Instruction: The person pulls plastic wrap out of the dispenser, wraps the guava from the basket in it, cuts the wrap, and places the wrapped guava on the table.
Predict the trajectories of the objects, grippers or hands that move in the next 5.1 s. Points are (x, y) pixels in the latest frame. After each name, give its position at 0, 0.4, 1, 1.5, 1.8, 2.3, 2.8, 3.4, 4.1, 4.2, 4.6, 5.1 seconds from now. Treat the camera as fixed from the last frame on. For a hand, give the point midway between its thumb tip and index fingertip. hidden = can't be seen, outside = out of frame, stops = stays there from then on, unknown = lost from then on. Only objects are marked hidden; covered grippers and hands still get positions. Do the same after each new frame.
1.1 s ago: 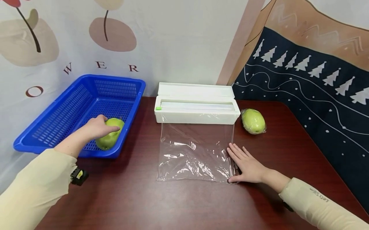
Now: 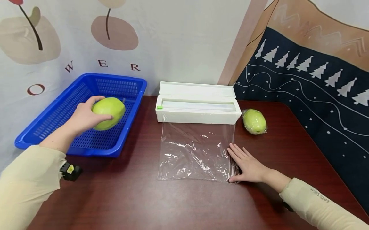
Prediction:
green guava: (108, 113) (114, 101) (144, 96) (175, 101) (189, 109) (200, 126) (201, 140) (203, 142) (200, 145) (200, 145) (200, 145) (201, 157)
left hand: (103, 106) (107, 94) (139, 90) (170, 97) (184, 105) (195, 123) (197, 138) (197, 140) (191, 143) (192, 144) (191, 142) (165, 182)

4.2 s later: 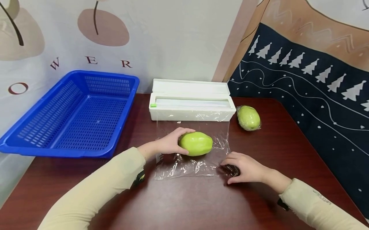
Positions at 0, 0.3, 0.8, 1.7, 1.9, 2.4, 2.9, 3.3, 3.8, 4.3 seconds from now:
clear plastic wrap sheet: (192, 153) (193, 152) (194, 144) (194, 144) (194, 143) (195, 142) (195, 140) (195, 139) (195, 136) (196, 132)
green guava: (196, 144) (196, 144) (197, 156) (197, 156) (197, 156) (197, 153) (198, 150) (196, 150) (197, 145) (196, 136)
left hand: (187, 142) (186, 141) (160, 182) (155, 184) (156, 182) (156, 179) (156, 175) (158, 173) (159, 164) (162, 147)
right hand: (220, 174) (228, 178) (232, 178) (230, 176) (232, 174) (236, 171) (238, 166) (237, 165) (237, 160) (238, 148)

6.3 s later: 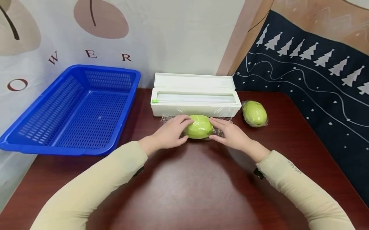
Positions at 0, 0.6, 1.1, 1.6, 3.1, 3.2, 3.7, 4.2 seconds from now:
clear plastic wrap sheet: (198, 126) (199, 124) (199, 122) (199, 121) stops
green guava: (198, 127) (199, 124) (199, 123) (198, 121) stops
left hand: (185, 126) (188, 125) (188, 123) (187, 120) (185, 116) (185, 115) stops
right hand: (205, 128) (202, 127) (202, 124) (202, 123) (204, 118) stops

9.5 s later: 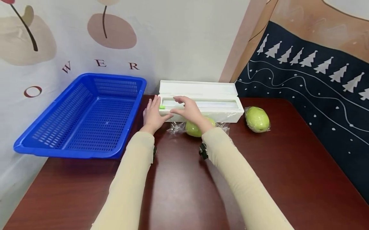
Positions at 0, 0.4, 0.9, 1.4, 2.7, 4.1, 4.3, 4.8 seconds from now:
small green slide cutter: (162, 107) (162, 107) (162, 107) (163, 107) (168, 107) (196, 108) (201, 108) (205, 108)
right hand: (167, 104) (162, 104) (158, 107) (159, 108) (166, 108) (194, 109) (197, 109) (205, 108)

